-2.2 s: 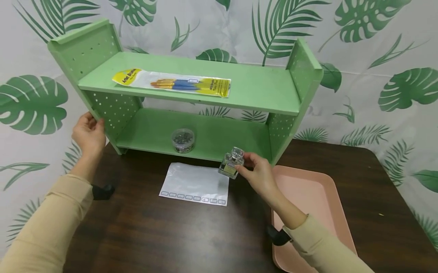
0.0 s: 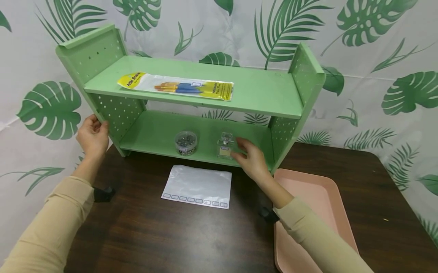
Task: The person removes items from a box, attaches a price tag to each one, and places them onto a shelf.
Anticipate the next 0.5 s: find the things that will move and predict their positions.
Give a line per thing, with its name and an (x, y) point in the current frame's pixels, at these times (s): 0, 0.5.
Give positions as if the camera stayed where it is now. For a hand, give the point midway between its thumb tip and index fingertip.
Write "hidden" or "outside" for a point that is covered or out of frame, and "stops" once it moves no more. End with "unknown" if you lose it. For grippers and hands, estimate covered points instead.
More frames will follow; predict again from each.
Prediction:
right hand: (236, 146) (258, 169)

